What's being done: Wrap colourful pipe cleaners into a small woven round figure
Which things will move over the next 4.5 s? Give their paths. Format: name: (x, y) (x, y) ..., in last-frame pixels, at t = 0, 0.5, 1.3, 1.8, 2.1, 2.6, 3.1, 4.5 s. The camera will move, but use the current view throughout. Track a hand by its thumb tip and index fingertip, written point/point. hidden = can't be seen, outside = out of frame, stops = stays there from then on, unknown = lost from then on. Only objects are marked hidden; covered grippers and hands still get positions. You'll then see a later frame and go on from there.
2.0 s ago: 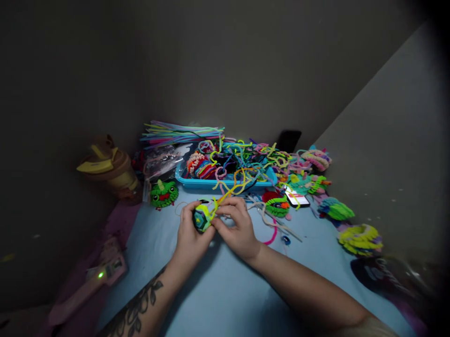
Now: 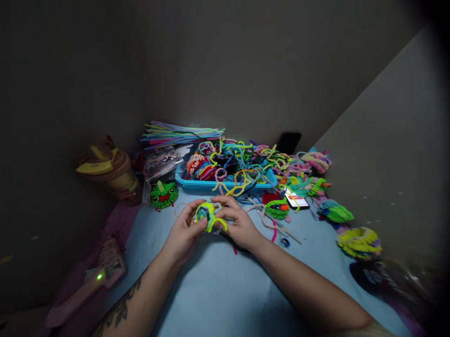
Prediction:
round woven yellow and teal figure: (206, 216) (208, 218) (212, 224) (212, 214) (215, 215) (215, 218) (211, 217) (209, 220)
left hand: (210, 218)/(205, 203) (212, 224)/(206, 204) (216, 229)/(213, 209) (217, 225)/(209, 204) (214, 228)/(213, 218) (213, 227)/(215, 222) (217, 226)/(212, 210) (215, 224)/(212, 209)
right hand: (212, 223)/(212, 224) (214, 222)/(218, 225) (220, 212)/(222, 216) (221, 208)/(222, 217) (219, 217)/(220, 224) (217, 218)/(217, 225) (218, 217)/(218, 223) (220, 218)/(212, 218)

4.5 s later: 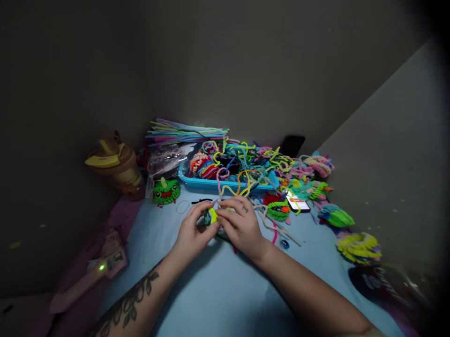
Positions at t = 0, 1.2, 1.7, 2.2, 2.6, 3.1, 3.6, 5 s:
round woven yellow and teal figure: (211, 217) (216, 207) (208, 209) (211, 212) (211, 207) (210, 209) (212, 203) (213, 229)
left hand: (216, 222)/(214, 206) (206, 211)/(199, 197) (213, 213)/(203, 197) (216, 216)/(208, 202) (210, 213)/(207, 200) (212, 214)/(209, 200) (211, 213)/(199, 192) (201, 204)/(203, 220)
right hand: (222, 216)/(213, 215) (226, 206)/(228, 213) (221, 211)/(222, 210) (221, 210)/(222, 212) (220, 211)/(218, 206) (218, 213)/(219, 214) (221, 210)/(219, 210) (216, 237)/(214, 233)

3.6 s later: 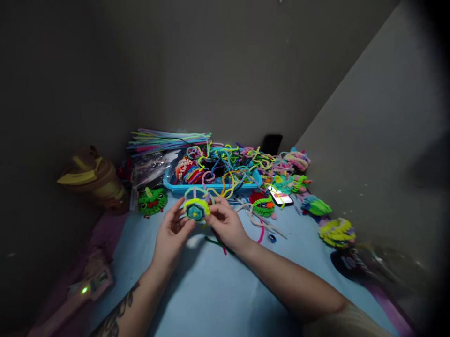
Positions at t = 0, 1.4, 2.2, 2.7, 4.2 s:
round woven yellow and teal figure: (196, 209) (199, 235) (199, 216) (199, 211) (175, 197)
yellow pipe cleaner: (226, 190) (226, 190) (226, 190) (226, 190) (205, 207)
left hand: (196, 219)/(184, 199) (185, 212)/(189, 226) (177, 205)/(189, 210) (182, 210)/(181, 207) (188, 216)/(185, 206)
right hand: (205, 215)/(204, 215) (202, 242)/(201, 239) (204, 225)/(197, 223) (208, 211)/(204, 216) (222, 202)/(217, 204)

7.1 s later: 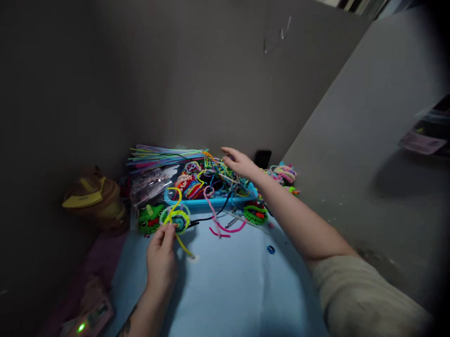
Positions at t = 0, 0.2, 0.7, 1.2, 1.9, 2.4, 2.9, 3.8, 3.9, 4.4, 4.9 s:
round woven yellow and teal figure: (176, 218) (176, 219) (177, 219) (191, 224) (206, 213) (222, 188) (220, 193) (220, 180) (216, 181) (222, 185) (223, 186)
yellow pipe cleaner: (171, 214) (170, 215) (171, 215) (208, 203) (247, 188) (245, 200) (228, 195) (242, 206) (243, 203) (247, 195) (250, 208)
dark green pipe cleaner: (224, 206) (226, 203) (229, 192) hidden hidden hidden hidden hidden hidden hidden hidden
left hand: (174, 225)/(175, 226) (174, 225)/(175, 226) (175, 225)/(176, 227) (197, 238)/(197, 240) (201, 219)/(188, 209) (215, 193)/(215, 175) (214, 194)/(223, 183) (225, 188)/(223, 167) (224, 187)/(221, 167) (229, 195)/(229, 174) (230, 194)/(229, 176)
right hand: (223, 160)/(219, 153) (238, 189)/(224, 185) (229, 174)/(226, 172) (215, 200)/(210, 195) (259, 190)/(253, 186) (251, 191)/(244, 196) (228, 196)/(226, 201) (229, 181)/(226, 185) (233, 179)/(228, 181) (245, 181)/(238, 180) (242, 185)/(237, 190)

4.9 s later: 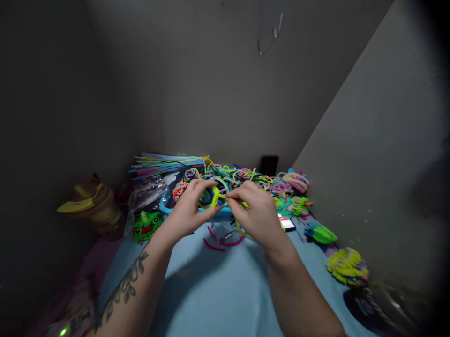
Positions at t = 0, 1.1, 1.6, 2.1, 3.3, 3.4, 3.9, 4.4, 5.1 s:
round woven yellow and teal figure: (212, 197) (214, 195) (214, 184) (221, 182) (218, 188) (217, 202) (214, 197) (210, 204) (208, 205)
yellow pipe cleaner: (238, 223) (241, 224) (239, 218) (235, 223) (239, 219) (240, 222) (240, 223) (230, 207) (227, 206)
left hand: (219, 205)/(218, 185) (215, 211)/(218, 185) (212, 200)/(208, 198) (215, 195)/(214, 192) (217, 198)/(222, 187) (220, 203)/(219, 179) (222, 199)/(210, 178) (216, 207)/(213, 182) (216, 208)/(212, 184)
right hand: (231, 197)/(225, 201) (230, 198)/(226, 203) (225, 195)/(222, 196) (230, 190)/(228, 193) (231, 190)/(228, 194) (230, 194)/(226, 199) (230, 191)/(224, 196) (223, 211)/(222, 208) (225, 207)/(222, 206)

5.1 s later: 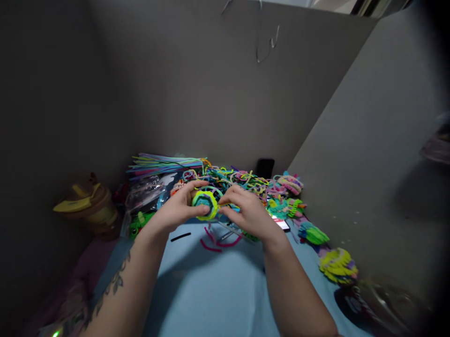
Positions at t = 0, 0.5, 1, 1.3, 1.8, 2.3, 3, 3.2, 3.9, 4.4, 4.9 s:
round woven yellow and teal figure: (205, 205) (204, 203) (204, 203) (203, 203) (213, 191) (215, 180) (214, 186) (214, 187) (212, 184) (214, 185) (210, 200)
yellow pipe cleaner: (224, 207) (221, 206) (224, 209) (225, 211) (228, 214) (228, 215) (234, 205) (233, 205) hidden hidden hidden
left hand: (212, 209)/(209, 185) (212, 207)/(207, 185) (210, 207)/(208, 185) (210, 207)/(208, 184) (210, 195)/(203, 180) (217, 195)/(211, 177) (214, 198)/(212, 190) (213, 197)/(210, 189) (214, 190)/(202, 183) (210, 194)/(204, 181) (216, 211)/(207, 204)
right hand: (221, 207)/(219, 207) (220, 203)/(216, 205) (220, 200)/(216, 206) (218, 200)/(215, 205) (230, 192)/(228, 197) (227, 189)/(224, 194) (230, 188)/(227, 190) (226, 190)/(223, 193) (222, 190)/(221, 197) (227, 188)/(225, 195) (218, 200)/(217, 208)

